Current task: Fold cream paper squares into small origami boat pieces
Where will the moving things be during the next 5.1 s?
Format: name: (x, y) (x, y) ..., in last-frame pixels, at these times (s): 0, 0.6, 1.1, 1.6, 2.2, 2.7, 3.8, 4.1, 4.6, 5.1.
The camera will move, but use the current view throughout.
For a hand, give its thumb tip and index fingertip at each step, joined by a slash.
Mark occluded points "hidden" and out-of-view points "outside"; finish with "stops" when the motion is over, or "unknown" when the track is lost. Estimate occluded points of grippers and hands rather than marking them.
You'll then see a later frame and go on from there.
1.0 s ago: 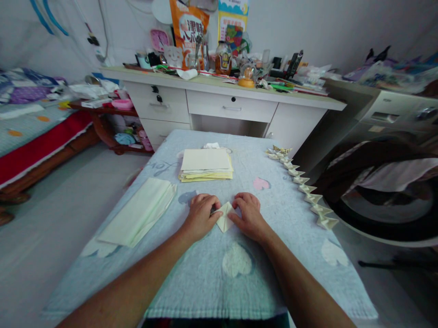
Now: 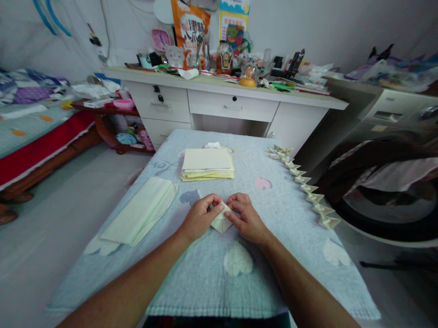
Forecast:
left hand: (224, 206)/(223, 208) (220, 201)/(217, 201) (221, 203)/(219, 203) (226, 212)/(221, 195) (224, 211)/(222, 194) (222, 217)/(222, 213) (220, 211)/(219, 211) (219, 211)/(222, 201) (218, 211)/(226, 206) (220, 210)/(226, 204)
right hand: (225, 213)/(225, 216) (229, 208)/(231, 211) (232, 206)/(233, 206) (233, 204)/(234, 205) (232, 207)/(232, 205) (230, 212)/(230, 210) (227, 208)/(228, 209) (227, 209)/(229, 207) (233, 208)/(235, 198) (231, 212)/(234, 206)

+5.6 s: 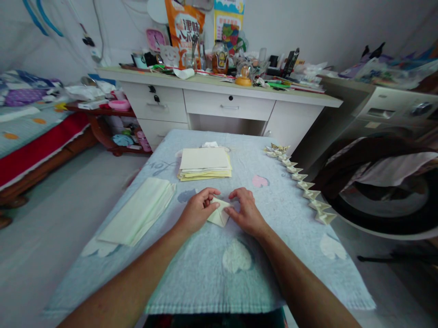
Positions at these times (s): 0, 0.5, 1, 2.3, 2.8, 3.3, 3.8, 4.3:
folded cream origami paper: (220, 212) (224, 196) (227, 201) (227, 209) stops
left hand: (219, 204)/(220, 195) (219, 200)/(218, 196) (224, 205)/(221, 203) (220, 218)/(227, 216) (223, 212)/(220, 214) (219, 209)/(217, 213) stops
right hand: (227, 209)/(229, 200) (223, 206)/(222, 198) (227, 205)/(228, 200) (234, 217)/(233, 216) (237, 212)/(236, 213) (236, 208)/(237, 211) stops

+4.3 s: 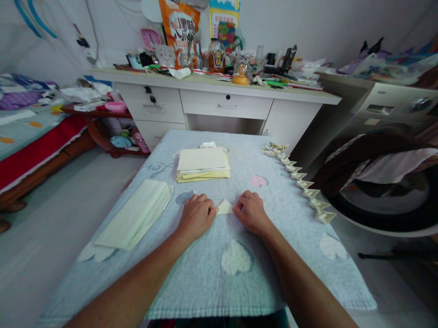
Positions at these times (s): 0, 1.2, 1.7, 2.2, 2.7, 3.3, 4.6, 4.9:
folded cream origami paper: (225, 208) (226, 208) (227, 208) (226, 208) (225, 209) (227, 209) (218, 210) (216, 211)
left hand: (216, 209)/(212, 214) (217, 209)/(226, 205) stops
right hand: (234, 208)/(238, 212) (236, 209)/(239, 212) (243, 203)/(239, 204) (232, 207)/(238, 200) (228, 209)/(236, 191) (244, 211)/(246, 184) (224, 211)/(221, 212) (223, 211)/(221, 212)

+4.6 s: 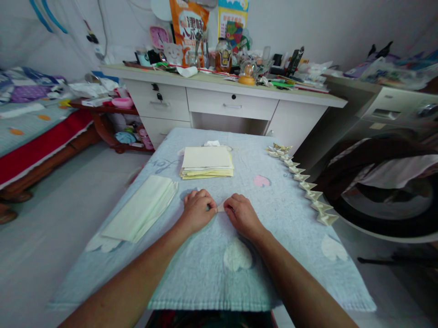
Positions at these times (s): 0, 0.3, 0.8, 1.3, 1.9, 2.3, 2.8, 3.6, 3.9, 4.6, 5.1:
folded cream origami paper: (221, 208) (219, 209) (221, 209) (221, 206) (221, 205) (224, 206) (227, 206) (228, 206) (226, 203) stops
left hand: (214, 208)/(214, 211) (211, 208)/(212, 211) (219, 207)/(212, 208) (217, 207)/(213, 208) (216, 208)/(213, 207) (216, 209)/(213, 207) (216, 209)/(216, 205) (224, 213)/(228, 205) (223, 212)/(225, 201) (228, 211)/(225, 200) (227, 210)/(225, 200)
right hand: (227, 208)/(224, 210) (226, 208)/(224, 209) (225, 208)/(224, 209) (223, 208)/(225, 205) (222, 208)/(224, 196) (225, 208)/(230, 190) (240, 207)/(243, 188) (235, 211)/(233, 204) (231, 207)/(230, 200) (226, 209)/(229, 207) (230, 208)/(231, 206)

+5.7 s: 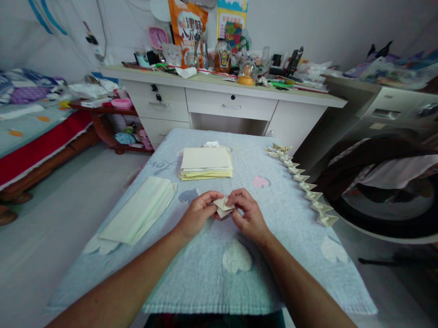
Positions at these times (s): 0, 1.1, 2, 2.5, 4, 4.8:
folded cream origami paper: (223, 207) (223, 208) (226, 212) stops
left hand: (221, 206)/(224, 198) (228, 213)/(224, 212) (228, 218)/(226, 209) (225, 214)/(228, 213) (226, 218)/(228, 220) (221, 212)/(222, 215)
right hand: (233, 210)/(226, 207) (228, 207)/(229, 210) (228, 204)/(229, 210) (229, 206)/(231, 204) (230, 218)/(229, 220) (235, 213)/(234, 215)

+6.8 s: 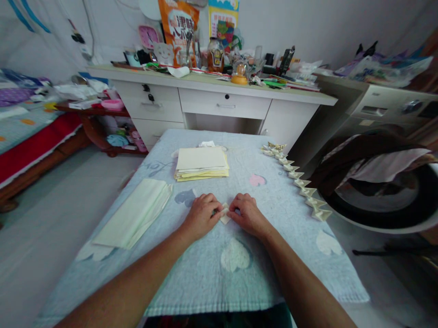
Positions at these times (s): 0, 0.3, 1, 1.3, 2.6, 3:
left hand: (224, 212)/(221, 214) (218, 212)/(217, 213) (223, 212)/(224, 209) (220, 211)/(218, 212) (215, 206)/(217, 210) (218, 209)/(217, 210)

